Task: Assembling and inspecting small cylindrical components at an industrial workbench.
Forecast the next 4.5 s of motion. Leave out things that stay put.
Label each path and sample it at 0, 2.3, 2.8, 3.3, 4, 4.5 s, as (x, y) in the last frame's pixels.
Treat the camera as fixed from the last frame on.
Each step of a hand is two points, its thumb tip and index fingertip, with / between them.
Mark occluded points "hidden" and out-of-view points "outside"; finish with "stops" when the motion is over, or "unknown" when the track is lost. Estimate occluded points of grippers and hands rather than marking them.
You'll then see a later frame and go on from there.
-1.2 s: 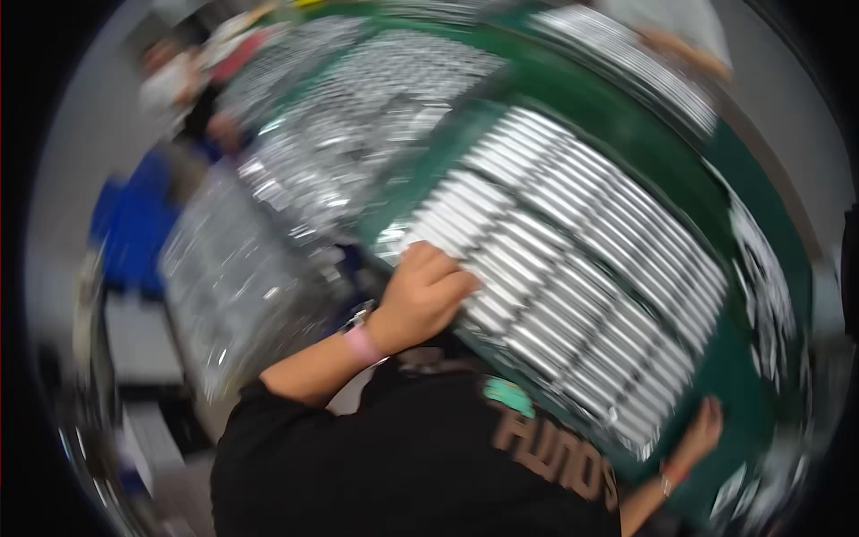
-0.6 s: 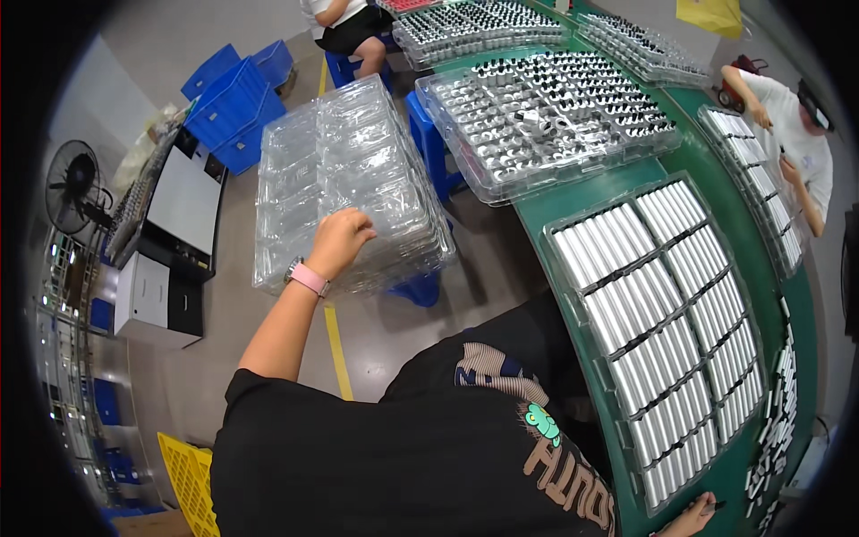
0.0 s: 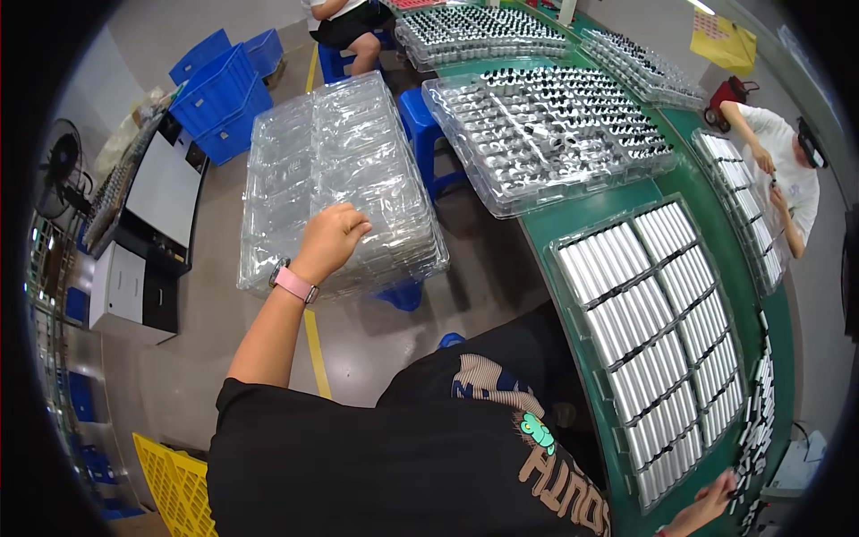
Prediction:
clear plastic tray: (333, 181) (663, 107) (691, 369) (656, 368) (642, 344) (642, 339)
silver tube with black tip: hidden (809, 165) (773, 400) (709, 496) (706, 467) (718, 475)
right hand: (724, 476)/(721, 470) (783, 154)/(782, 158) (760, 451)/(779, 433) (697, 487)/(707, 474) (710, 477)/(704, 475) (727, 475)/(724, 459)

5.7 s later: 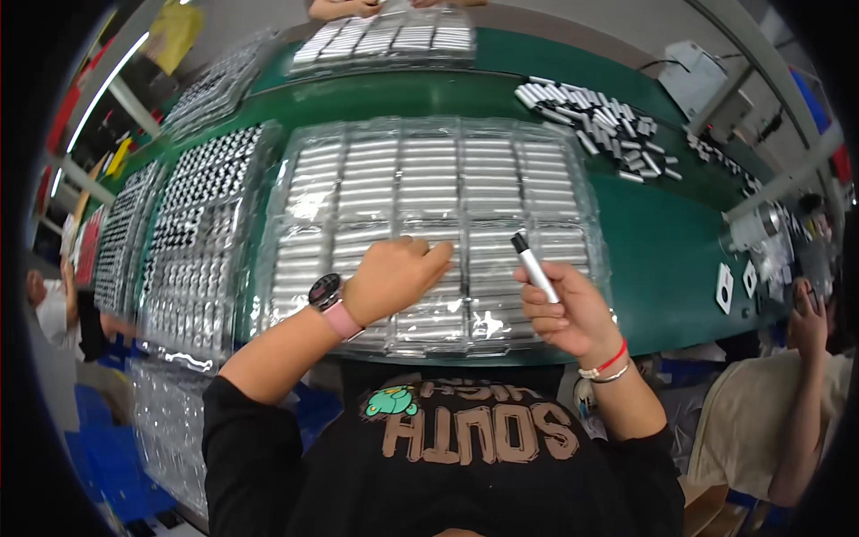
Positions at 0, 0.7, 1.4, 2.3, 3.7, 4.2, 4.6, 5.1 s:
silver tube with black tip: (536, 268) (526, 278) (525, 315) (366, 293) hidden hidden hidden hidden
short silver cap: hidden (468, 255) (485, 312) (327, 293) hidden hidden hidden hidden
handful of short silver caps: hidden hidden hidden hidden hidden hidden (193, 272) (293, 320)
left hand: (439, 262)/(438, 249) (457, 248)/(468, 244) (483, 320)/(494, 318) (331, 310)/(338, 287) (151, 277)/(149, 266) (160, 244)/(161, 242) (174, 254)/(181, 259) (269, 296)/(277, 305)
right hand: (547, 264)/(521, 270) (524, 294)/(532, 269) (531, 324)/(529, 299) (499, 321)/(482, 306) (568, 267)/(560, 256) (617, 180)/(616, 167) (569, 152)/(564, 136) (596, 142)/(600, 126)

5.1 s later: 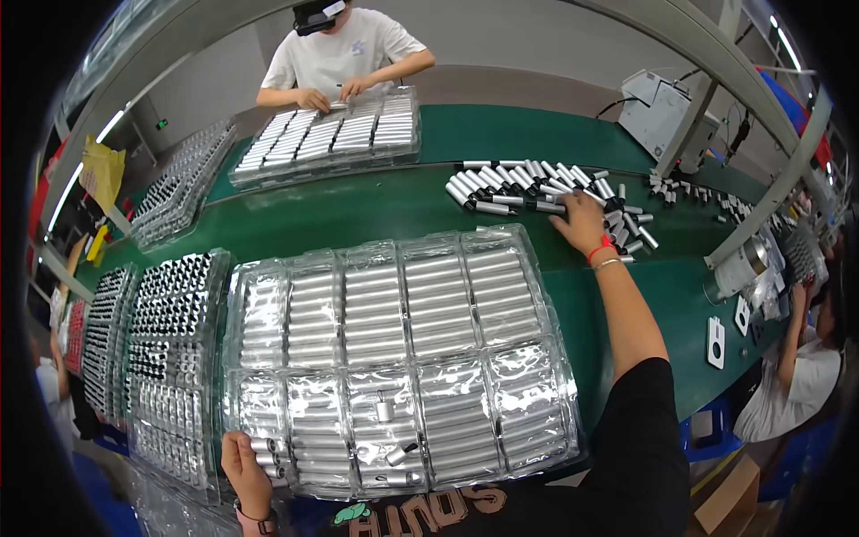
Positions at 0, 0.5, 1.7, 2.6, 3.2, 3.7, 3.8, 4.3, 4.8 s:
handful of short silver caps: (267, 459) (270, 461) (266, 450) (252, 458) (287, 458) (339, 442) (358, 436) (374, 473) (374, 473)
silver tube with black tip: hidden hidden hidden hidden (524, 391) (527, 388) (535, 382) (486, 417) (421, 485)
silver tube with black tip: hidden hidden hidden hidden hidden (537, 362) (546, 361) (513, 413) (500, 473)
short silver cap: hidden hidden hidden hidden hidden hidden hidden (384, 432) (356, 464)
left hand: (241, 439)/(251, 445) (244, 440)/(254, 446) (263, 433)/(275, 437) (244, 436)/(241, 428) (268, 420)/(280, 419) (320, 397)/(330, 407) (336, 394)/(344, 405) (375, 414)/(367, 416) (356, 427)/(356, 438)
right hand: (557, 220)/(559, 201) (499, 229)/(502, 209) (454, 198)/(448, 184) (513, 384)/(500, 377) (533, 395)/(546, 359) (531, 398)/(531, 356) (534, 401)/(530, 367) (498, 414)/(479, 401) (444, 476)/(444, 451)

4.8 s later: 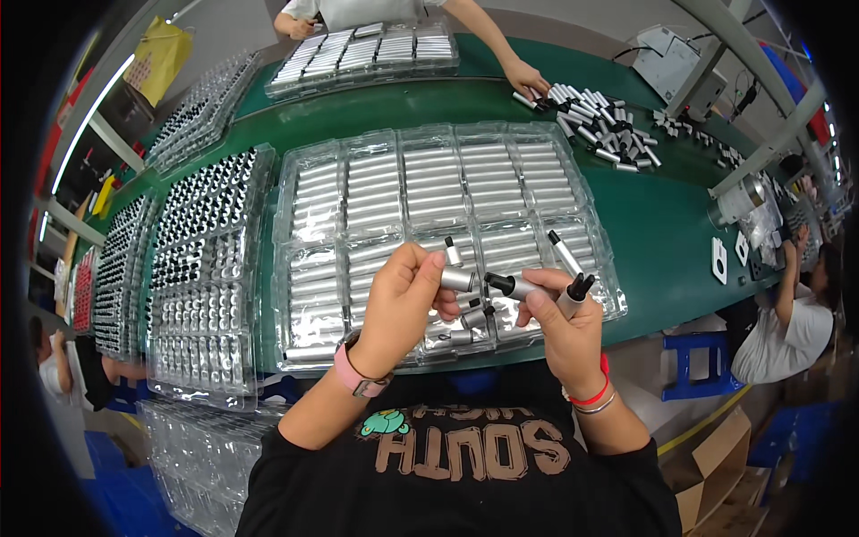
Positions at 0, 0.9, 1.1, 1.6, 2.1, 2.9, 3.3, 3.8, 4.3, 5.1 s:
silver tube with black tip: (521, 289) (529, 372) (527, 367) (452, 341) hidden hidden hidden (318, 346) stops
silver tube with black tip: (573, 295) (552, 402) (552, 384) (532, 347) (564, 272) (536, 271) (540, 290) (534, 332) (311, 301) hidden
silver tube with black tip: (564, 252) (564, 252) (564, 252) (564, 252) (564, 252) (564, 252) (564, 252) (564, 252) (574, 259) (554, 280)
short silver cap: (456, 279) (496, 374) (496, 367) (418, 335) hidden hidden hidden (295, 344) (295, 344) hidden
short silver cap: hidden hidden hidden hidden hidden (454, 254) (479, 292) (503, 332) (280, 298) hidden
left hand: (444, 258)/(440, 274) (497, 374)/(492, 389) (497, 381)/(493, 380) (398, 343)/(405, 320) (293, 340)/(301, 332) (457, 269)/(461, 254) (483, 300)/(483, 302) (500, 345)/(509, 322) (278, 310)/(279, 294) (447, 260)/(461, 253)
right hand: (523, 305)/(524, 277) (538, 369)/(531, 356) (529, 376)/(525, 358) (504, 345)/(503, 322) (572, 257)/(541, 262) (535, 290)/(532, 272) (542, 296)/(543, 279) (525, 346)/(517, 331) (583, 273)/(586, 244) (570, 277)/(544, 285)

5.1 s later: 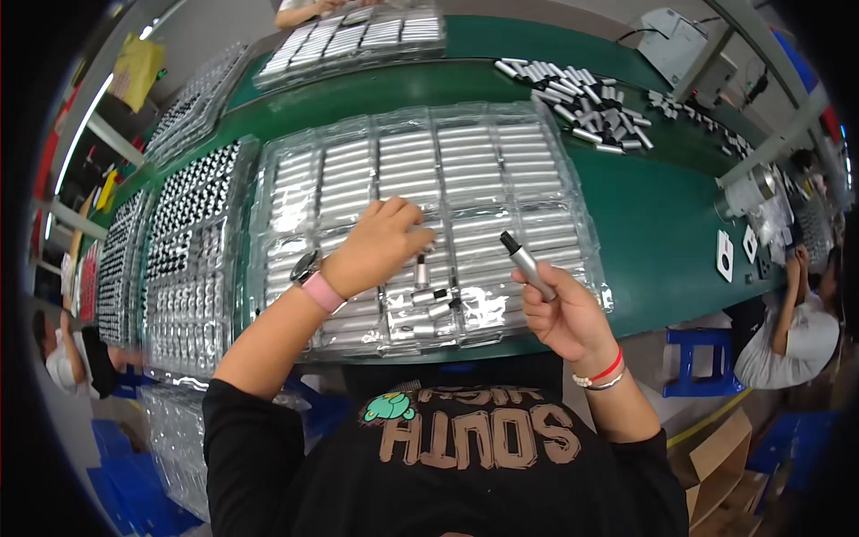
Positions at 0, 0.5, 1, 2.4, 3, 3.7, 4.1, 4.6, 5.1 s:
silver tube with black tip: (528, 266) (515, 277) (508, 321) (287, 299) stops
short silver cap: (424, 242) (444, 270) (475, 324) hidden hidden hidden hidden hidden hidden
left hand: (418, 243)/(433, 235) (444, 274)/(453, 268) (469, 325)/(481, 335) (194, 234)/(191, 231) (181, 240)/(184, 241) (289, 307)/(295, 306) (283, 307)/(289, 307) stops
right hand: (544, 262)/(516, 270) (515, 291)/(518, 264) (517, 319)/(511, 306) (519, 285)/(511, 276) (571, 146)/(572, 130) (553, 112)/(555, 99) (555, 122)/(546, 106) (588, 111)/(587, 116) (597, 125)/(600, 117)

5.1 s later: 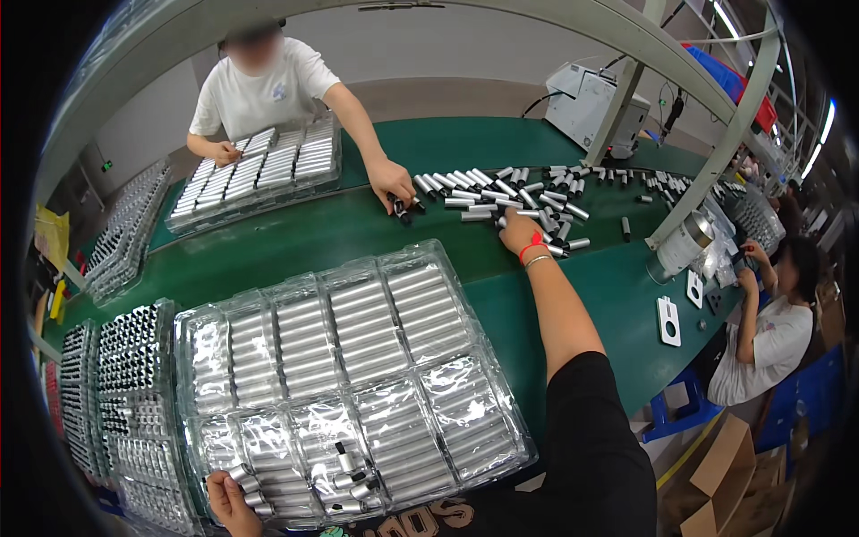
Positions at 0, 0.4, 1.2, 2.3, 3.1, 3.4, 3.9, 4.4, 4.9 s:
handful of short silver caps: (251, 491) (252, 478) (321, 455) (318, 499) stops
silver tube with black tip: hidden hidden (497, 359) (393, 512) (388, 534) (201, 464) (209, 473) (217, 482) (217, 482)
silver tube with black tip: hidden hidden hidden (409, 530) (391, 500) (447, 475) (423, 441) (403, 444) (386, 471)
silver tube with black tip: hidden hidden hidden outside (417, 506) (472, 465) (467, 447) (453, 447) (439, 491)
short silver cap: hidden hidden hidden (354, 525) (348, 531) (176, 461) (188, 473) (200, 483) (200, 483)
short silver cap: hidden hidden hidden hidden hidden hidden hidden (318, 455) (333, 465)
left hand: (225, 477)/(232, 476) (234, 471)/(237, 467) (304, 447)/(306, 443) (361, 519)/(369, 507) (354, 531)/(362, 520) (203, 457)/(200, 443) (246, 465)/(248, 458) (316, 455)/(318, 446) (311, 454)/(324, 451)
right hand: (507, 228)/(509, 217) (439, 243)/(440, 240) (502, 367)/(475, 359) (425, 505)/(407, 504) (402, 531)/(399, 526) (441, 493)/(426, 473) (442, 449)/(415, 439) (412, 461)/(402, 437) (398, 485)/(387, 469)

